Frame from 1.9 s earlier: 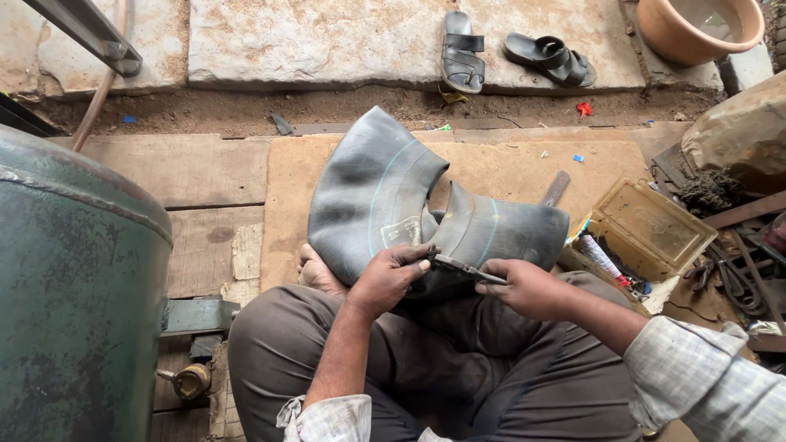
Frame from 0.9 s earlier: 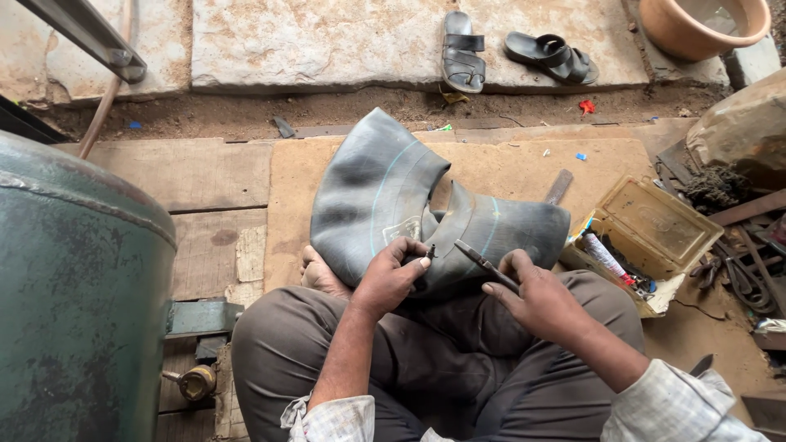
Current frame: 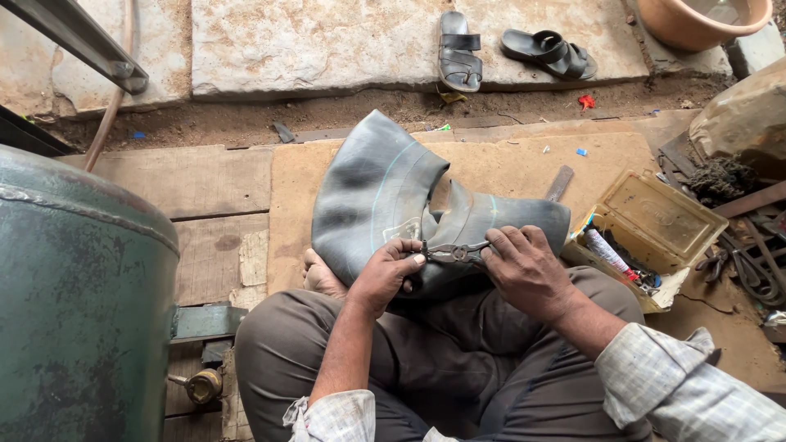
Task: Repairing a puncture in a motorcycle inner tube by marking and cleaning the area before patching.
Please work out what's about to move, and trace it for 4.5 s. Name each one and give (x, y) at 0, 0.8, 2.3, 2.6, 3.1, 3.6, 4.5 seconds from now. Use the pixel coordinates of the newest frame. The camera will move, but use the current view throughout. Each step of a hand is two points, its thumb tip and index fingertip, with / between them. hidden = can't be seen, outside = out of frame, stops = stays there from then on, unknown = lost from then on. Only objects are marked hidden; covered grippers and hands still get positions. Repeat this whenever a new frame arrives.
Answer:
black rubber inner tube: (414, 220) (414, 221) (412, 218) (417, 220) (429, 213) (430, 203) hidden
metal pliers: (472, 253) (469, 257) (454, 350) (463, 345) (455, 360) (462, 327) (573, 216)
left hand: (423, 258)/(425, 249) (424, 259)/(427, 252) (425, 260)/(429, 253) (422, 252)/(427, 254) (412, 247)/(426, 237) (420, 257)/(432, 233) (410, 261)/(424, 249)
right hand: (489, 265)/(489, 252) (492, 258)/(482, 240) (463, 373)/(456, 371) (461, 376)/(472, 367) (454, 382)/(463, 389) (464, 347)/(467, 365) (569, 251)/(546, 246)

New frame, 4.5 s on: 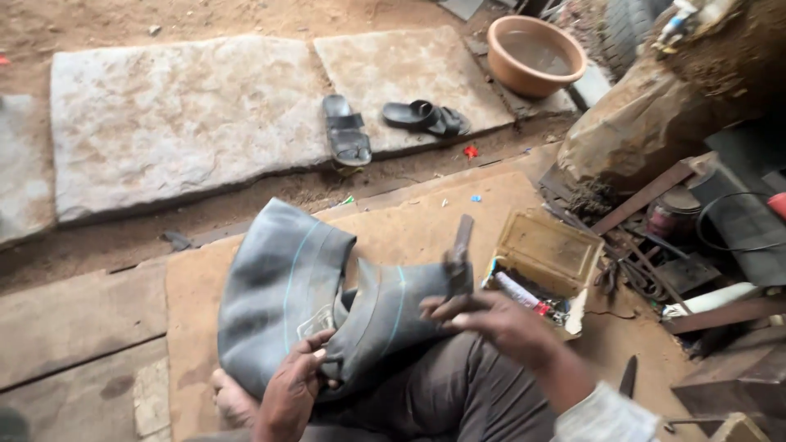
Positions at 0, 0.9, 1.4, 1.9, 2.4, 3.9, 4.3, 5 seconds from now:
black rubber inner tube: hidden (316, 289) (315, 286) (325, 292) (324, 308) (335, 308) (327, 298) (335, 300)
metal pliers: (458, 282) (383, 337) (381, 326) (384, 324) (382, 332) hidden hidden hidden
left hand: (320, 357)/(335, 335) (347, 365)/(331, 305) (356, 353)/(352, 332) (307, 331)/(315, 331) (344, 353)/(344, 326) (236, 323)/(212, 329) (242, 327)/(224, 327) (254, 335)/(260, 338)
right hand: (462, 320)/(440, 318) (379, 371)/(377, 379) (380, 355)/(373, 366) (380, 350)/(376, 366) (387, 339)/(391, 373) (565, 324)/(574, 323) (450, 273)/(458, 267) (439, 267)/(442, 280)

